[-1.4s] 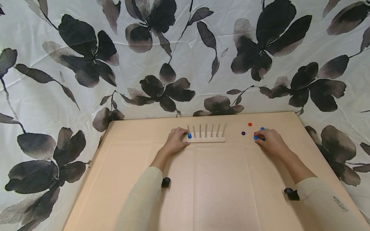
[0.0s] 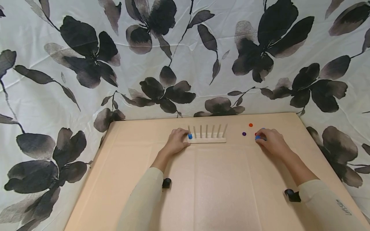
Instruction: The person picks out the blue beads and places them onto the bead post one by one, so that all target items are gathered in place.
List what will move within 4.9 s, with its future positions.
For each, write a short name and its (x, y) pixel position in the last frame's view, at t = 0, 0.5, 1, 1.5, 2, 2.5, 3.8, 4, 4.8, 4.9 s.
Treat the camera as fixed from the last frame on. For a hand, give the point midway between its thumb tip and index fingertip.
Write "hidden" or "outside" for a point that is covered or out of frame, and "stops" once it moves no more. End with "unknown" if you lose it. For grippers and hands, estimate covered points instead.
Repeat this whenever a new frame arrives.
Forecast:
blue bead: (258, 137) (252, 134) (245, 128) (231, 120) (214, 119) (202, 121) (189, 125) (189, 126) (190, 135) (190, 135)
right hand: (256, 139) (251, 136) (244, 129) (229, 121) (212, 121) (200, 123) (187, 126) stops

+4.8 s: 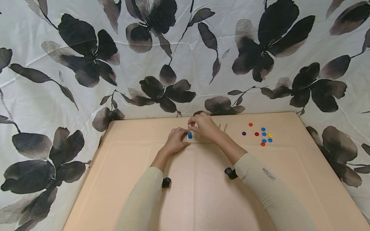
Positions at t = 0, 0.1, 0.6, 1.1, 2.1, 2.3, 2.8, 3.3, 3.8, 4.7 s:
right hand: (187, 127) (188, 127) (191, 124) (207, 122) (256, 130) (261, 134) (264, 141) (264, 142) (264, 141) (259, 136)

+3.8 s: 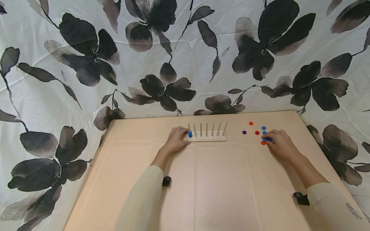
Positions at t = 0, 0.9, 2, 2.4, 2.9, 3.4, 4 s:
blue bead: (264, 139) (261, 134) (236, 123) (222, 121) (206, 121) (199, 119) (191, 120)
right hand: (265, 141) (259, 136) (235, 124) (221, 122) (205, 123) (198, 121) (190, 121)

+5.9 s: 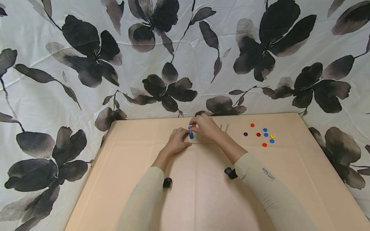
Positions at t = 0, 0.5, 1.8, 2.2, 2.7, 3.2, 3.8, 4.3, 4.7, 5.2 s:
right hand: (189, 128) (194, 124) (247, 130) (263, 136) (270, 139) (271, 142) (272, 143) (272, 144) (272, 144) (266, 138)

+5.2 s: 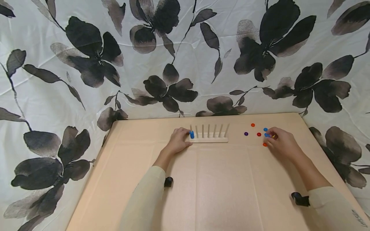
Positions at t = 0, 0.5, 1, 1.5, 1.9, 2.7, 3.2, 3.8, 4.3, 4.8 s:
blue bead: (268, 135) (255, 129) (240, 119) (226, 114) (214, 113) (197, 120) (192, 122) (191, 124) stops
right hand: (266, 138) (255, 131) (239, 121) (224, 116) (213, 115) (195, 121) (190, 123) (189, 125) stops

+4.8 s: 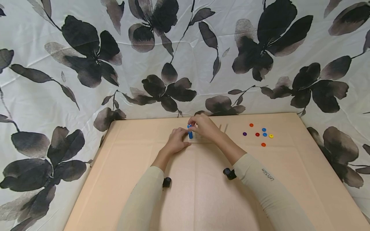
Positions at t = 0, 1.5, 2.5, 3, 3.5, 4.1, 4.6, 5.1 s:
blue bead: (265, 135) (265, 135) (265, 135) (265, 135) (265, 135) (264, 127) (265, 128) (266, 131)
right hand: (187, 127) (225, 119) (257, 132) (263, 135) (265, 135) (263, 130) (264, 131) (265, 133)

